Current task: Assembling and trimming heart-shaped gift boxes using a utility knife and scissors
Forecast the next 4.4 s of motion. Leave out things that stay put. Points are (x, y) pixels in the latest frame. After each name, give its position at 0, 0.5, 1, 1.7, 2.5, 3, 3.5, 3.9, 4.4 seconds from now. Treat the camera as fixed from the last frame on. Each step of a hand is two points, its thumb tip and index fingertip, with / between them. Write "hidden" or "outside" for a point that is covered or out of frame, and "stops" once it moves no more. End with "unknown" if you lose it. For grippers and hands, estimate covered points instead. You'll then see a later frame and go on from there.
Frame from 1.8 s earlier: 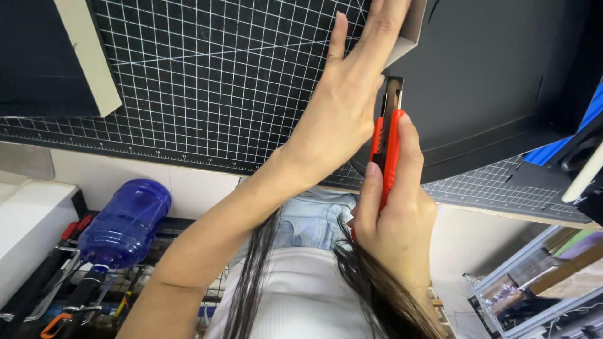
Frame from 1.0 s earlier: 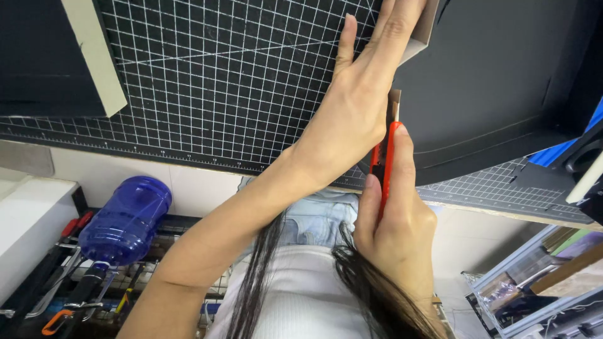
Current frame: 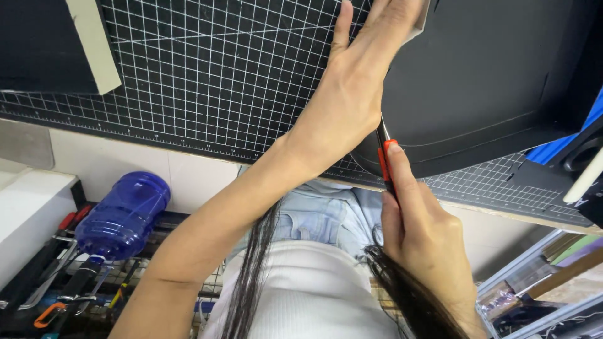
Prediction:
black heart-shaped box lid: (481, 71) (479, 69) (477, 70) (470, 70) (485, 104) (481, 113) (474, 111) (468, 110) (464, 111)
red utility knife: (388, 165) (395, 169) (395, 168) (395, 167) (442, 186) (400, 166) (386, 171) (381, 174) (385, 178)
left hand: (363, 82)/outside (371, 84)/(427, 70) (392, 93)/(433, 75) (387, 88)/(432, 71) (437, 82)/(509, 37) (420, 83)/(464, 9) unknown
right hand: (394, 201)/(396, 146) (408, 207)/(399, 154) (406, 207)/(398, 156) (410, 211)/(396, 157) (439, 210)/(457, 154) (395, 185)/(413, 136) (381, 186)/(400, 135) (374, 192)/(391, 141) (387, 205)/(391, 152)

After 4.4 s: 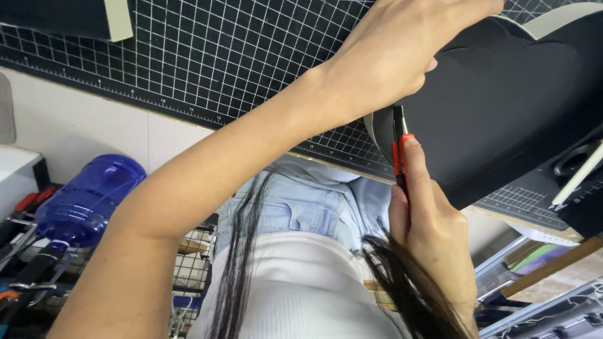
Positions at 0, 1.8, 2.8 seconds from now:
black heart-shaped box lid: (488, 104) (527, 79) (518, 59)
red utility knife: (402, 165) (466, 174) (448, 115)
left hand: (409, 59)/(493, 10) (476, 18)/outside (465, 2)/(430, 3)
right hand: (401, 193)/(412, 139) (457, 189)/(484, 139) (442, 134)/(462, 80)

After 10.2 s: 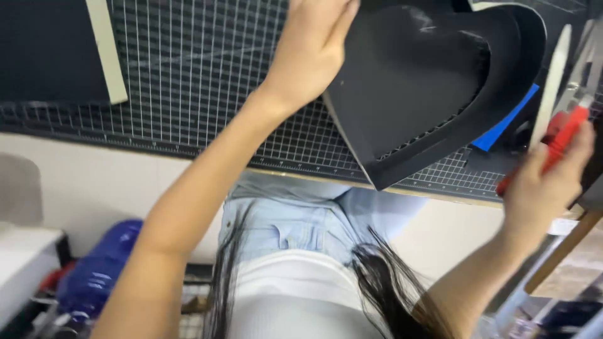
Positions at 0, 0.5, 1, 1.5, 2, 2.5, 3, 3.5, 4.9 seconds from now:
black heart-shaped box lid: hidden (509, 125) (509, 155) (492, 186) (483, 191) (485, 155) (481, 149) (486, 118) (491, 87)
red utility knife: (558, 141) (512, 132) stops
flat black heart cutout: (410, 85) (397, 86) (518, 40) stops
right hand: (545, 149)/(590, 123) (401, 123)/(427, 79) (589, 211)/(562, 140) (528, 257)/(510, 255) (510, 254)/(498, 250) (494, 212)/(541, 183) (492, 198)/(513, 169) (562, 216)/(538, 168) (534, 136)/(556, 121)

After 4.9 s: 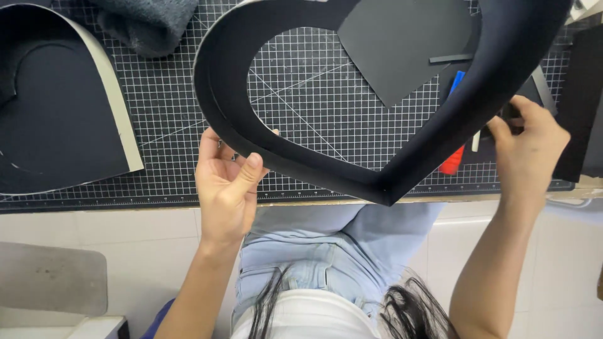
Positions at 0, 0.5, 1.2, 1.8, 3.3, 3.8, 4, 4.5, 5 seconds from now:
black heart-shaped box lid: (372, 85) (376, 100) (393, 146) (391, 148) (457, 116) (454, 114) (455, 113) stops
black-handled scissors: (523, 108) (491, 139) (424, 198) (427, 199) hidden hidden hidden (392, 270) (391, 266)
left hand: (257, 154)/(234, 122) (263, 167)/(249, 126) (290, 213)/(274, 155) (291, 221)/(274, 159) (349, 247)/(367, 249) (353, 246)/(370, 249) (356, 242)/(373, 247) (366, 237)/(382, 243) (365, 238)/(385, 239)
right hand: (494, 120)/(506, 100) (483, 168)/(490, 148) (450, 222)/(442, 201) (450, 231)/(451, 198) unknown

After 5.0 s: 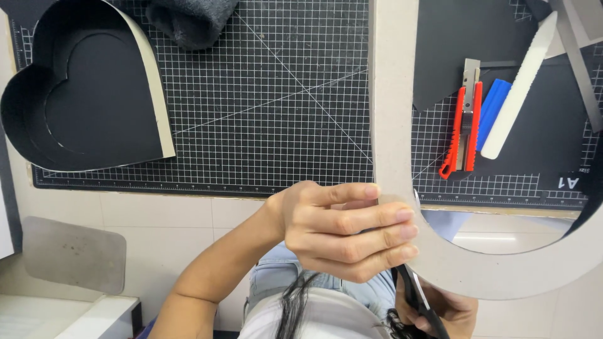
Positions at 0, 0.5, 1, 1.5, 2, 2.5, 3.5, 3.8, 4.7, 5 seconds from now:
black heart-shaped box lid: (499, 124) (497, 122) (498, 130) (498, 127) (494, 124) (495, 124) (425, 66) (421, 73) (431, 76) (429, 76)
black-handled scissors: (408, 278) (407, 273) (407, 279) (407, 271) (404, 267) (398, 266) (557, 185) (556, 193) (416, 193) (415, 192)
left hand: (392, 246)/(412, 249) (390, 241)/(408, 246) (389, 245)/(409, 251) (392, 237)/(409, 244) (390, 238)/(409, 239) (390, 236)/(404, 237) (305, 114)/(284, 67) (297, 112)/(281, 68) (329, 139)/(305, 89) (326, 136)/(303, 87)
right hand: (420, 315)/(423, 273) (417, 321)/(421, 275) (416, 331)/(425, 268) (418, 319)/(416, 285) (410, 320)/(419, 265) (398, 317)/(408, 263) (522, 204)/(563, 189) (528, 206)/(574, 193) (431, 231)/(425, 218) (437, 228)/(423, 216)

